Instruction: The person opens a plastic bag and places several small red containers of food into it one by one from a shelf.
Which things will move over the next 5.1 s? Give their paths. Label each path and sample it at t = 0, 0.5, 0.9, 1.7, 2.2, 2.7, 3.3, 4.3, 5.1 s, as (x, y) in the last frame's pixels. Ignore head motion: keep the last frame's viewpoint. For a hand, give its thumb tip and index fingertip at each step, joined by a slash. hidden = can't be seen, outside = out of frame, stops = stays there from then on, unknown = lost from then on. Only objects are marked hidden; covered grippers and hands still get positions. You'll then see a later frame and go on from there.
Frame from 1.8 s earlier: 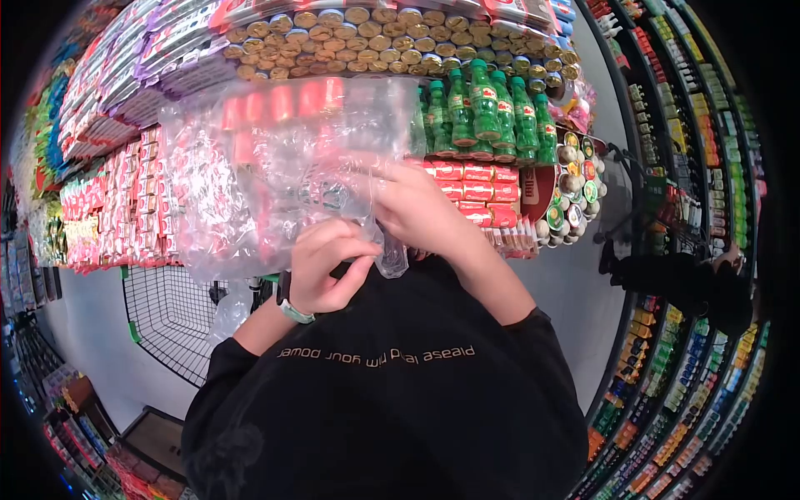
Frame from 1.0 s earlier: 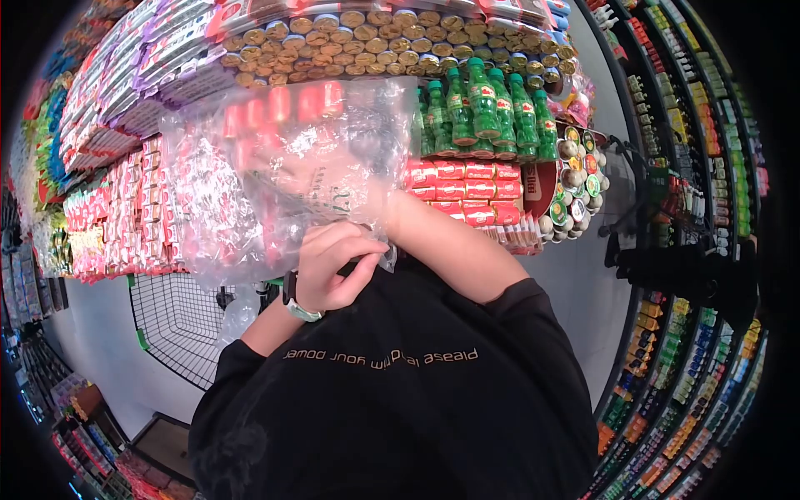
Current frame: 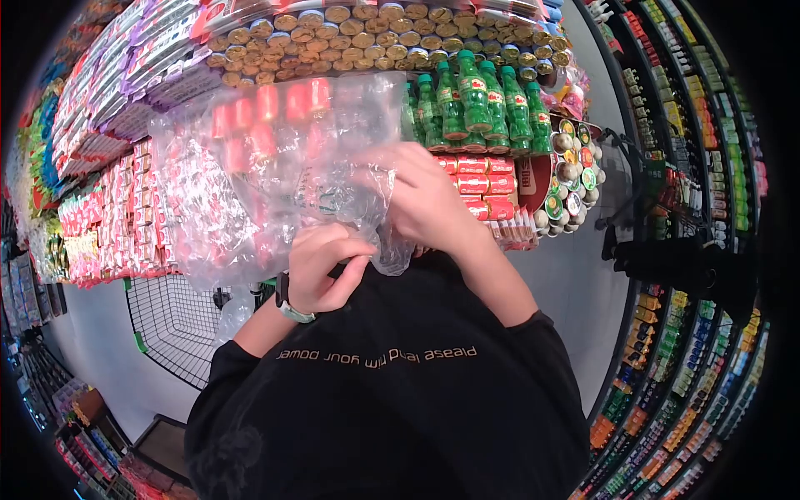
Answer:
clear plastic bag: (298, 170) (303, 169) (303, 170) (297, 173) (294, 173) (293, 173) (290, 170) (273, 161) (283, 169)
small red can: hidden hidden (428, 175) (364, 181) (340, 195) (296, 140) (274, 134) (251, 134) (251, 134)
left hand: (361, 257)/(370, 249) (355, 255)/(363, 247) (364, 256)/(370, 249) (349, 251)/(356, 240) (359, 267)/(362, 247) (364, 256)/(375, 245) (363, 253)/(369, 241) (253, 212)/(242, 199) (262, 190)/(246, 165)
right hand: (381, 198)/(359, 177) (427, 183)/(425, 145) (425, 183)/(423, 151) (379, 186)/(375, 170) (364, 211)/(353, 195) (311, 168)/(288, 147) (288, 168)/(273, 149) (308, 162)/(285, 123) (295, 162)/(283, 134)

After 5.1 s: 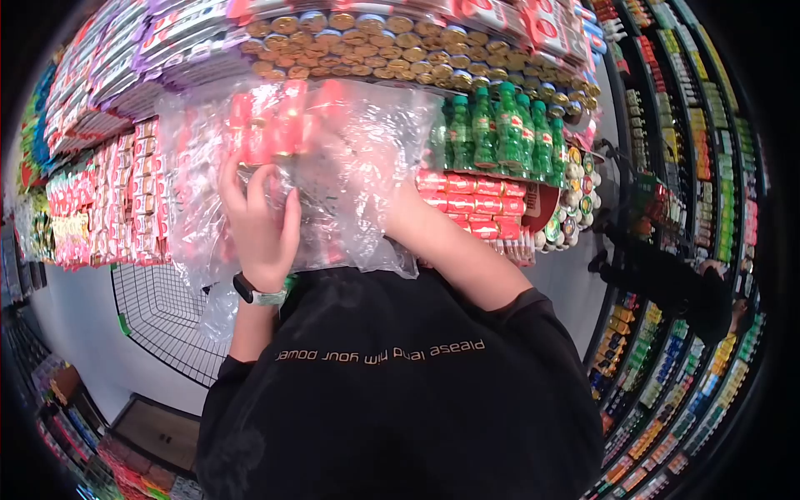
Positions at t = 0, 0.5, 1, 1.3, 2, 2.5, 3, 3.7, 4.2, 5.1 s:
clear plastic bag: (312, 175) (345, 175) (353, 168) (336, 175) (334, 189) (330, 191) (330, 193) (320, 196) (323, 190) (329, 178)
small red can: (509, 229) (509, 229) (508, 230) (509, 229) (432, 220) (368, 207) (317, 197) (242, 189) (239, 178) (243, 185)
left hand: (286, 193)/(272, 166) (375, 245)/(358, 242) (405, 250)/(404, 247) (404, 261)/(398, 259) (394, 269)/(385, 268) (392, 273)/(387, 272) (404, 282)/(401, 279) (410, 286)/(406, 281) (404, 283)/(400, 281) (403, 264)/(398, 262)
right hand: (326, 169)/(319, 140) (515, 220)/(522, 209) (509, 243)/(516, 226) (509, 244)/(519, 228) (453, 214)/(431, 198) (371, 224)/(352, 193) (335, 223)/(310, 178) (268, 204)/(239, 196) (260, 196)/(239, 182) (489, 245)/(491, 224)

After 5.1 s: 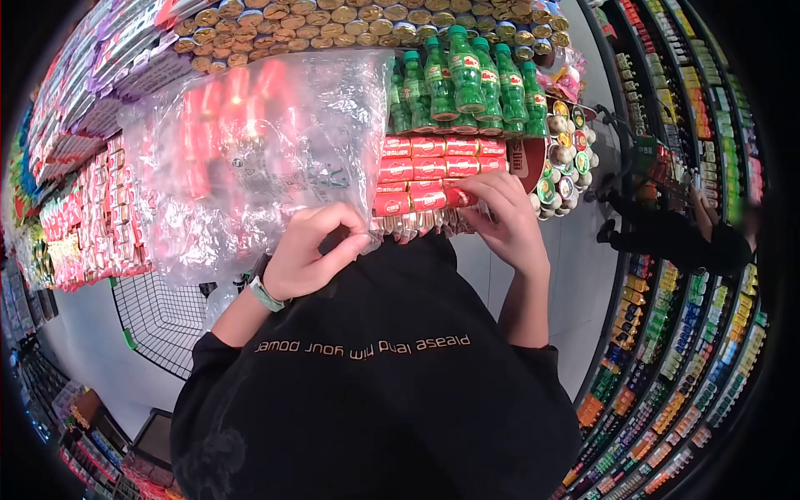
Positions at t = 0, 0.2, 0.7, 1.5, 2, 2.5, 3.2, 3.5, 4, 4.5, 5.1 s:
clear plastic bag: (269, 155) (269, 155) (264, 159) (238, 169) (239, 166) (241, 167) (263, 163) (266, 160) (262, 162) (241, 167) (229, 175)
small red can: (460, 195) (460, 194) (449, 190) (248, 175) (217, 172) stops
small red can: (428, 197) (428, 197) (428, 197) (428, 197) (428, 197) (428, 197) (428, 197) (427, 199) (432, 198) (347, 164) (284, 180)
left hand: (362, 239)/(356, 238) (360, 238)/(354, 237) (360, 245)/(354, 243) (354, 253)/(347, 252) (355, 251)/(346, 249) (355, 251)/(346, 250) (341, 243)/(332, 241) (353, 241)/(346, 239) (354, 241)/(345, 238) (346, 245)/(339, 242) (339, 252)/(332, 252)
right hand: (468, 211)/(464, 184) (470, 208)/(465, 181) (455, 205)/(443, 177) (270, 198)/(243, 182) (238, 189)/(221, 179) (233, 185)/(210, 173) (441, 186)/(442, 164) (440, 212)/(436, 186) (445, 211)/(446, 180) (355, 192)/(336, 136) (305, 199)/(303, 181)

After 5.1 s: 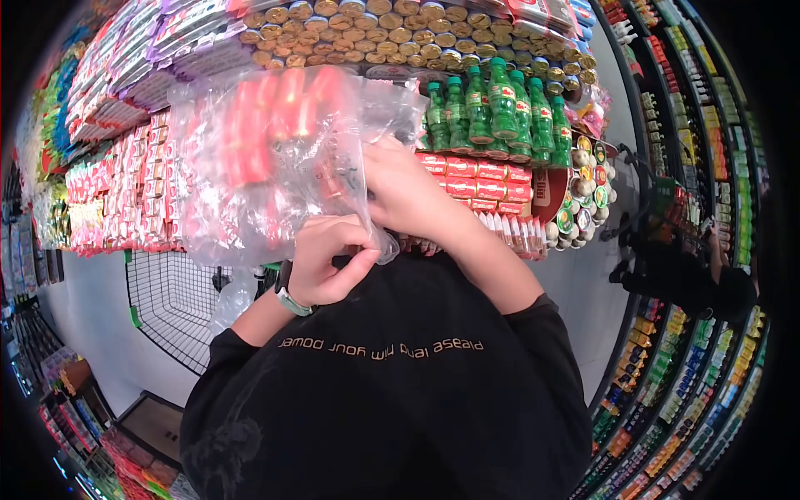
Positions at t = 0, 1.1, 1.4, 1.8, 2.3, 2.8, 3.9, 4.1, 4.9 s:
small red can: (330, 177) (283, 158) (283, 158) (283, 158) (283, 158) (283, 158) hidden hidden hidden
small red can: (424, 213) (424, 213) (424, 213) (423, 213) (437, 197) (361, 165) (304, 153) stops
left hand: (374, 250)/(369, 248) (375, 245)/(372, 244) (367, 233)/(362, 231) (360, 219)/(352, 216) (357, 223)/(350, 218) (334, 246)/(329, 233) (370, 261)/(370, 255) (370, 259)/(371, 256) (372, 247)/(366, 246)
right hand: (346, 199)/(347, 181) (384, 173)/(378, 157) (459, 191)/(458, 174) (437, 230)/(434, 209) (444, 214)/(443, 178) (366, 182)/(371, 168) (327, 185)/(311, 167) (314, 184)/(301, 164) (496, 189)/(500, 175)

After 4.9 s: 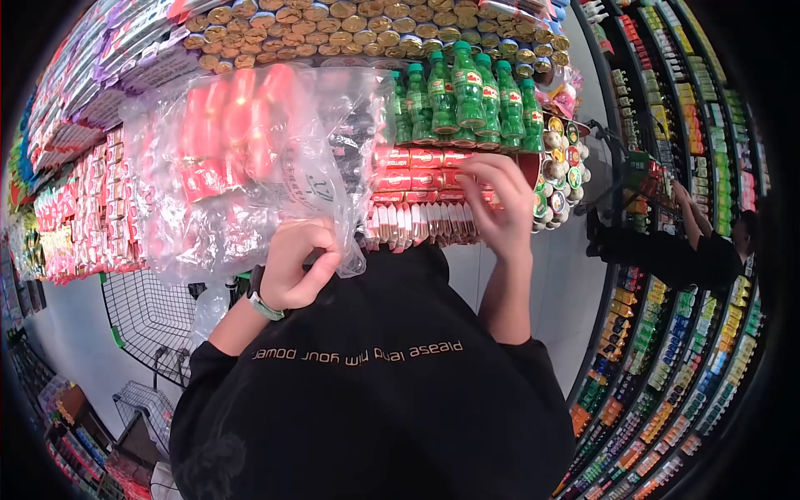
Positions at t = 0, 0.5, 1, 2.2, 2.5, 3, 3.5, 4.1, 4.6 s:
clear plastic bag: (248, 165) (248, 167) (241, 171) (226, 184) (226, 185) (227, 187) (230, 184) (255, 171) (260, 169)
small red can: (481, 199) (482, 198) (488, 208) (298, 204) (271, 223) (210, 222) (198, 222) stops
left hand: (336, 254)/(330, 254) (350, 249)/(335, 249) (334, 259)/(328, 258) (331, 280)/(327, 276) (337, 279)/(335, 276) (344, 278)/(342, 275) (351, 280)/(346, 276) (335, 266)/(332, 265) (354, 252)/(344, 252)
right hand: (464, 180)/(467, 166) (490, 194)/(497, 173) (497, 207)/(497, 170) (314, 225)/(310, 184) (308, 236)/(291, 216) (243, 239)/(204, 227) (221, 220)/(184, 213) (397, 211)/(383, 193) (461, 194)/(468, 173)

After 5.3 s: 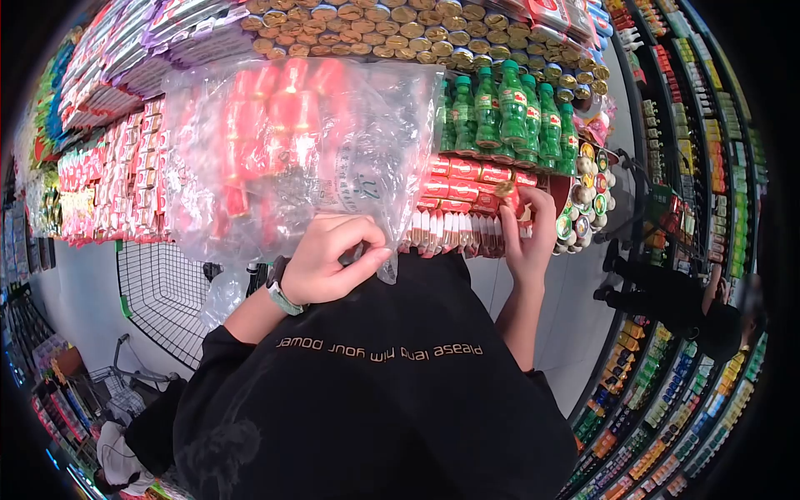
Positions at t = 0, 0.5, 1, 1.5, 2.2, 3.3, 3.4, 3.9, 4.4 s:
clear plastic bag: (306, 156) (297, 161) (284, 161) (301, 164) (304, 163) (311, 158) (311, 159) (307, 158) (304, 159)
small red can: (508, 196) (411, 205) (297, 192) (263, 192) stops
small red can: (455, 205) (455, 205) (455, 205) (455, 205) (455, 205) (455, 205) (485, 208) (481, 203) (425, 210)
left hand: (385, 252)/(373, 251) (378, 258)/(366, 257) (374, 279)/(367, 273) (373, 277)/(364, 270) (382, 272)/(373, 268) (376, 246)/(370, 242) (375, 243)/(369, 239) (376, 241)/(370, 237) (363, 244)/(359, 241)
right hand: (505, 207)/(521, 188) (405, 229)/(399, 179) (314, 220)/(293, 200) (286, 208)/(260, 192) (307, 129)/(322, 77) (483, 202)/(489, 181) (477, 210)/(482, 188) (469, 206)/(478, 187) (427, 225)/(415, 190)

